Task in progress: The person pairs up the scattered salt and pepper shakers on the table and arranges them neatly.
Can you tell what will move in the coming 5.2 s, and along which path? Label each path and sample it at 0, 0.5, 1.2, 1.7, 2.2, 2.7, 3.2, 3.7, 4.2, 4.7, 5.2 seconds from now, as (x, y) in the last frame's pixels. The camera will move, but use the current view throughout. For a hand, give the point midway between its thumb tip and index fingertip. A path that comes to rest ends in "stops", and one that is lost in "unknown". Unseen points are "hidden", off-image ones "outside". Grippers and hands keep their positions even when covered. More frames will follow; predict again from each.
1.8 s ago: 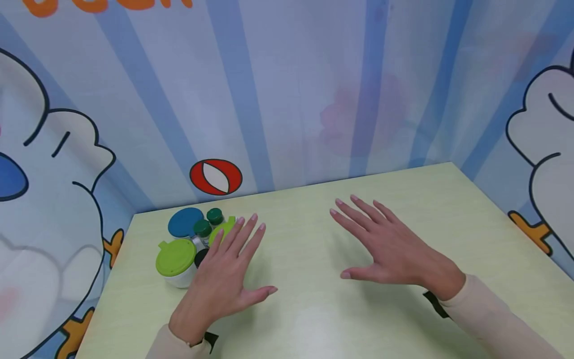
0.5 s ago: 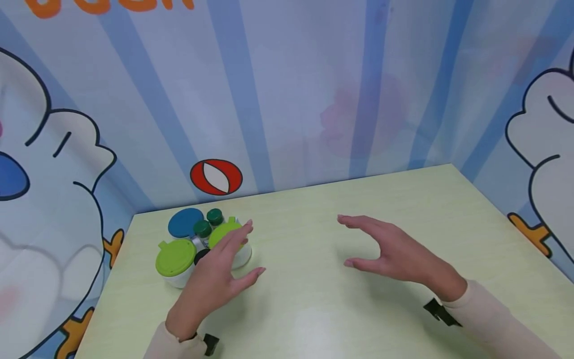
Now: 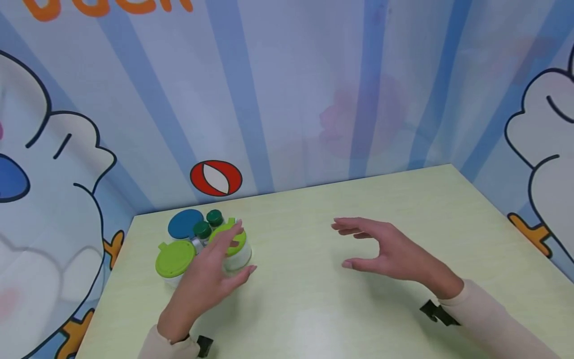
white jar with green lid: (176, 263) (176, 263) (176, 263) (176, 263) (176, 263) (176, 263) (176, 263) (185, 273) (183, 275) (181, 282) (181, 288)
left hand: (253, 241) (240, 243) (225, 246) (214, 247) (205, 247) (193, 244) (190, 244) (192, 249) (193, 255) (191, 260) (189, 263)
right hand: (335, 237) (328, 240) (311, 245) (301, 250) (293, 253) (290, 253) (289, 254) (285, 254) (280, 255) (276, 256) (270, 255)

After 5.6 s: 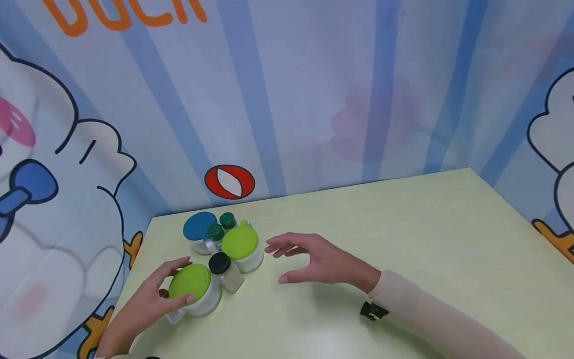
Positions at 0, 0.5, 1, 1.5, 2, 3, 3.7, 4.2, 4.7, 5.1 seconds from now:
glass shaker with black cap: (226, 272) (226, 272) (226, 272) (226, 272) (226, 272) (227, 275) (228, 281) (227, 288) stops
left hand: (201, 267) (202, 269) (202, 272) (203, 274) stops
right hand: (273, 254) (263, 250) (255, 249) (248, 249) (238, 252) (233, 258) (232, 265) (229, 270) (227, 274) (229, 276)

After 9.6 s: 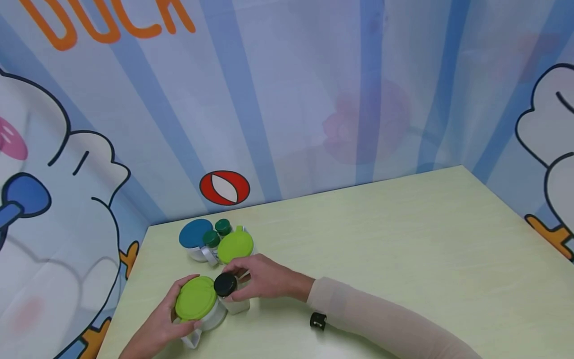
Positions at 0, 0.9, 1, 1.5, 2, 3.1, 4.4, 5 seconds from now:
white jar with green lid: (199, 303) (200, 303) (200, 304) (200, 303) (202, 303) (226, 295) (276, 275) (299, 265)
glass shaker with black cap: (231, 293) (230, 294) (230, 294) (232, 292) (237, 290) (274, 279) (326, 266) (349, 260)
left hand: (209, 284) (210, 284) (209, 284) (209, 287) (210, 287) (233, 278) (278, 260) (299, 252)

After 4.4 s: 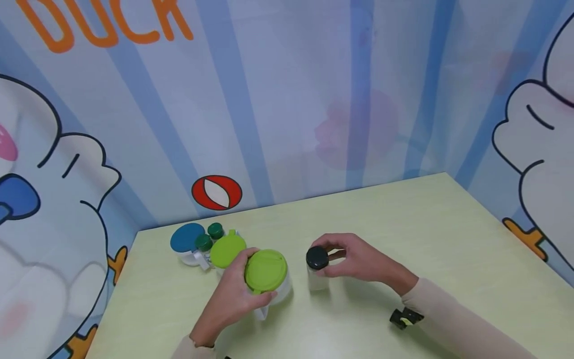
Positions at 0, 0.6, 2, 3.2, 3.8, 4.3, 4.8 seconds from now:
white jar with green lid: (268, 277) (291, 267) (340, 261) (369, 253) (378, 252) (384, 251) (394, 252)
glass shaker with black cap: (317, 267) (340, 262) (385, 253) (411, 247) (423, 248) (426, 249) (428, 248)
left hand: (270, 263) (291, 255) (336, 249) (362, 243) (371, 240) (377, 240) (386, 242)
right hand: (312, 257) (332, 252) (376, 242) (400, 236) (411, 235) (415, 236) (417, 235)

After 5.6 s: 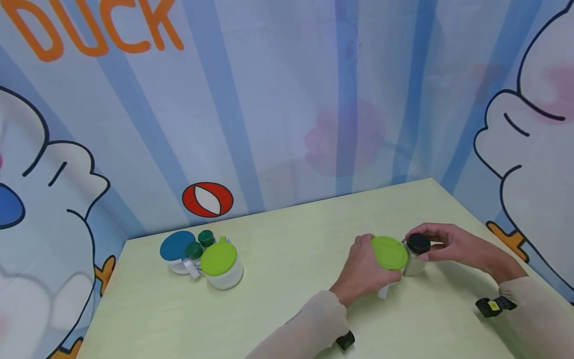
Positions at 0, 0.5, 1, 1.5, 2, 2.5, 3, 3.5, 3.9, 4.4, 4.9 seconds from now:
left hand: (380, 249) (377, 253) (377, 254) (377, 253) (377, 253) (363, 251) (328, 242) (309, 239) (295, 237) (276, 235) (256, 228)
right hand: (403, 241) (403, 240) (403, 241) (404, 241) (404, 241) (399, 232) (381, 221) (363, 221) (348, 224) (331, 228) (319, 232)

